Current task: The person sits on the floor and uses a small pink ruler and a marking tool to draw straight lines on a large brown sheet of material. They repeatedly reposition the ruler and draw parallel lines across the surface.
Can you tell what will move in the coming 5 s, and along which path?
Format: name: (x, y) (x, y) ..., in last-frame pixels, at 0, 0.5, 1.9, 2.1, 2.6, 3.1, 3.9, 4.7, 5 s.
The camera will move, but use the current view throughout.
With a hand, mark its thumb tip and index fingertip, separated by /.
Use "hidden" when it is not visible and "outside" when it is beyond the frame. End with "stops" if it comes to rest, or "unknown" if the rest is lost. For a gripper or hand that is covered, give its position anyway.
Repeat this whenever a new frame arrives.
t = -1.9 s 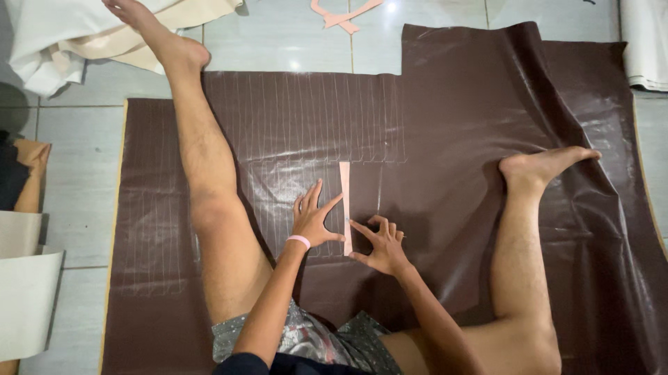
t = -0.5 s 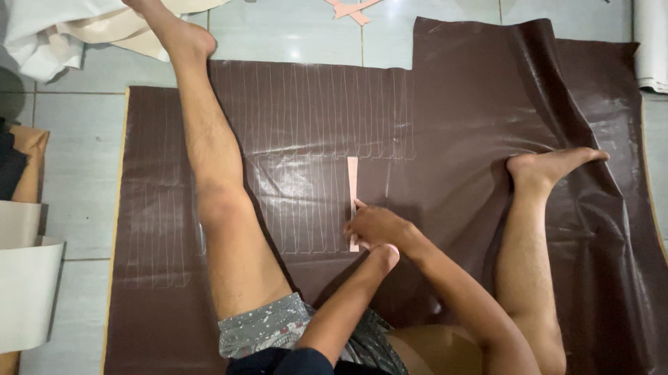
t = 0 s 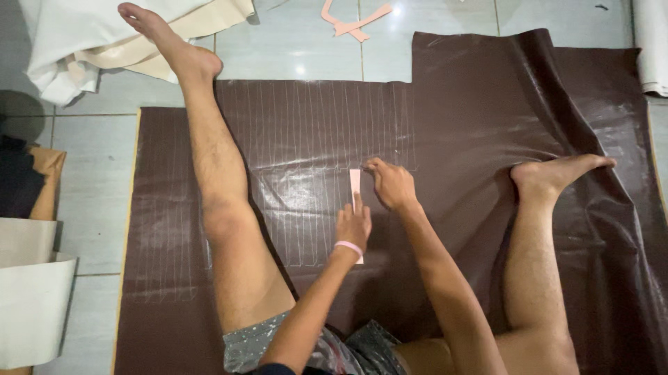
thin marking pen: (364, 167) (363, 262) (420, 237) hidden hidden hidden (388, 204) (373, 258) (378, 226)
left hand: (365, 217)/(360, 198) (353, 253)/(349, 205) (361, 245)/(359, 198) (361, 244)/(359, 197) (364, 252)/(360, 196) (385, 245)/(384, 217) (381, 223)/(378, 210) (366, 249)/(362, 203) (367, 250)/(362, 202)
right hand: (372, 166)/(367, 165) (379, 273)/(367, 270) (370, 257)/(369, 222) (370, 257)/(369, 221) (368, 255)/(369, 220) (392, 206)/(386, 202) (375, 169)/(369, 166) (387, 263)/(376, 259) (393, 237)/(382, 226)

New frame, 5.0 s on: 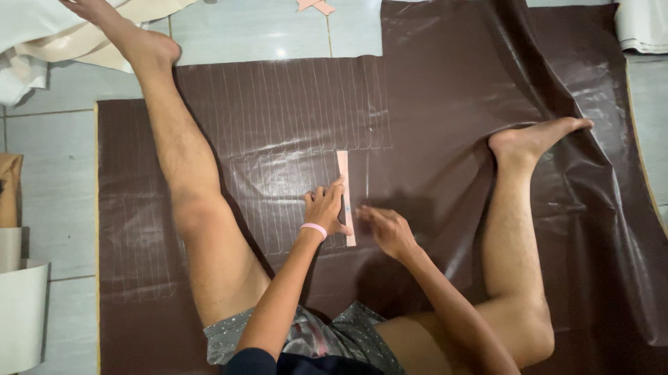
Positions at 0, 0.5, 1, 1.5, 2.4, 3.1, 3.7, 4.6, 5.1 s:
pink ruler strip: (347, 198) (349, 198) (361, 200) (357, 196) (357, 196) (358, 197) (359, 196) (360, 195) (362, 201)
thin marking pen: (359, 213) (355, 208) hidden hidden hidden hidden hidden (369, 205) (394, 218)
left hand: (350, 238)/(342, 189) (350, 238)/(343, 192) (356, 233)/(348, 183) (356, 232)/(352, 185) (248, 108)/(222, 54) (273, 121)/(261, 86) (359, 234)/(352, 192) (359, 234)/(365, 189) (373, 193)/(365, 193)
right hand: (374, 223)/(362, 212) (372, 217)/(364, 208) (368, 245)/(367, 208) (365, 242)/(363, 207) (386, 188)/(383, 185) (361, 166)/(355, 163) (381, 245)/(368, 228) (381, 215)/(373, 206) (418, 200)/(415, 198)

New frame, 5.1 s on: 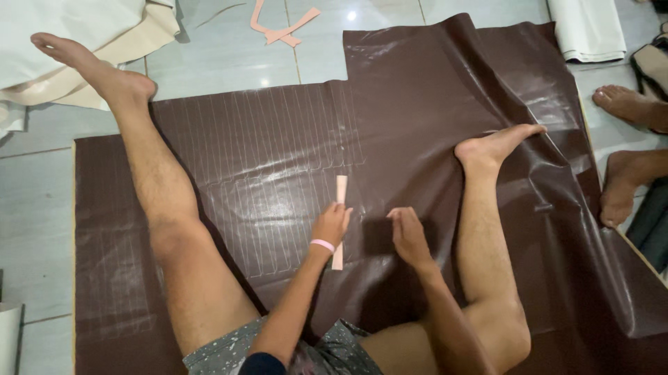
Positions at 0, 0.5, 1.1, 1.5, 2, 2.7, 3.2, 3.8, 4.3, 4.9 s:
pink ruler strip: (340, 219) (354, 215) (345, 214) (345, 216) (345, 216) (346, 217) (346, 215) (347, 212) (349, 215) (348, 218)
thin marking pen: (372, 234) (398, 245) hidden hidden hidden hidden hidden (342, 167) (364, 266) (353, 209)
left hand: (351, 210)/(343, 211) (354, 213)/(348, 204) (348, 245)/(339, 198) (348, 247)/(339, 198) (348, 248)/(339, 200) (361, 242)/(357, 223) (359, 246)/(362, 227) (363, 216)/(347, 200) (353, 252)/(342, 206) (353, 256)/(343, 212)
right hand: (393, 214)/(390, 212) (342, 257)/(360, 216) (356, 263)/(355, 227) (355, 265)/(354, 227) (355, 266)/(353, 228) (370, 218)/(365, 207) (354, 252)/(346, 246) (349, 166)/(345, 164) (375, 273)/(364, 267) (368, 218)/(359, 211)

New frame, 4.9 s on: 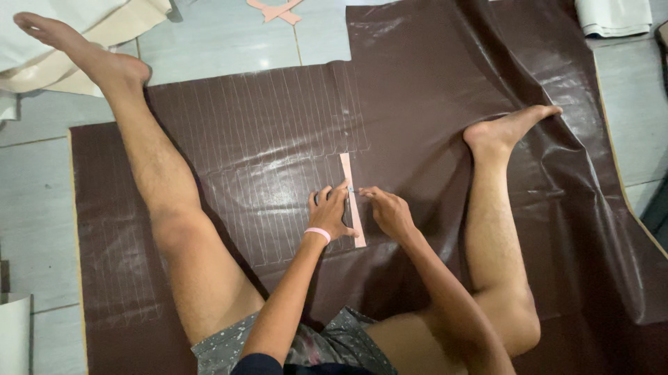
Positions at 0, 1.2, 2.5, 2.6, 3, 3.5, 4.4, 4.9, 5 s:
thin marking pen: (358, 192) hidden hidden hidden hidden hidden (358, 156) hidden hidden
left hand: (358, 239)/(347, 194) (361, 228)/(348, 184) (357, 241)/(345, 182) (357, 241)/(346, 182) (358, 241)/(347, 182) (358, 240)/(347, 180) (355, 238)/(346, 172) stops
right hand: (373, 201)/(364, 194) (373, 250)/(372, 212) (365, 250)/(361, 215) (364, 251)/(361, 216) (365, 250)/(362, 215) (365, 250)/(362, 215) (366, 159)/(360, 155) (370, 204)/(363, 193) (396, 214)/(381, 201)

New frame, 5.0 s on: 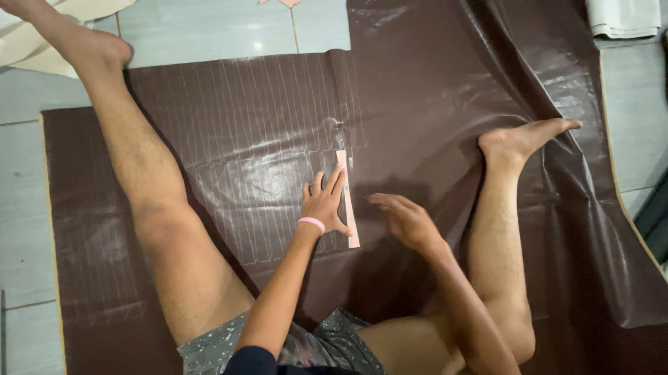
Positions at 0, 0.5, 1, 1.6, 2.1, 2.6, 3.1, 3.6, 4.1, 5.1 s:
pink ruler strip: (348, 199) (363, 205) (359, 197) stops
thin marking pen: hidden hidden hidden hidden hidden hidden hidden hidden (376, 246) (367, 185)
left hand: (348, 239)/(341, 172) (363, 238)/(351, 181) (360, 233)/(350, 178) (359, 234)/(351, 178) (358, 238)/(348, 184) (376, 229)/(378, 211) (377, 219)/(376, 204) (364, 233)/(359, 180) (367, 233)/(357, 191) (366, 237)/(353, 189)
right hand: (393, 217)/(378, 203) (376, 251)/(375, 211) (369, 246)/(367, 210) (368, 245)/(365, 211) (370, 242)/(370, 205) (364, 236)/(363, 237) (366, 174)/(363, 173) (379, 176)/(371, 165) (395, 249)/(380, 244) (382, 192)/(374, 187)

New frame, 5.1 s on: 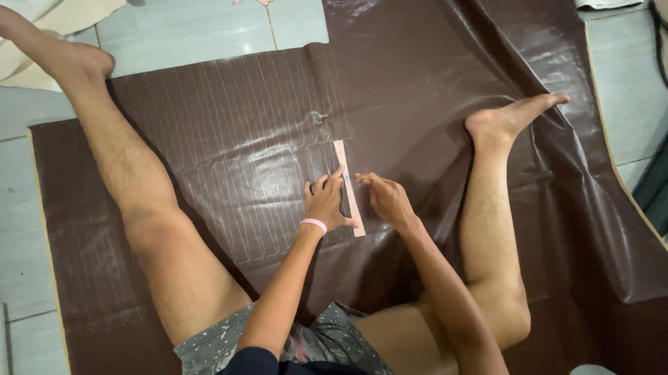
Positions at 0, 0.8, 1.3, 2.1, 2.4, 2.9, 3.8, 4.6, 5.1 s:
pink ruler strip: (350, 189) (359, 189) (359, 186) (359, 184) (356, 179) (359, 186) (363, 186) stops
thin marking pen: (355, 177) hidden hidden hidden hidden hidden hidden (380, 175) hidden
left hand: (358, 229)/(342, 183) (367, 229)/(352, 175) (365, 217)/(352, 168) (364, 218)/(351, 169) (371, 210)/(360, 166) (360, 191)/(350, 160) (370, 221)/(359, 175) (374, 218)/(359, 174) (369, 209)/(360, 164)
right hand: (370, 183)/(362, 179) (377, 208)/(377, 192) (372, 233)/(368, 194) (370, 234)/(367, 194) (384, 178)/(390, 161) (370, 225)/(362, 223) (382, 182)/(370, 163) (397, 195)/(385, 182) (415, 185)/(408, 185)

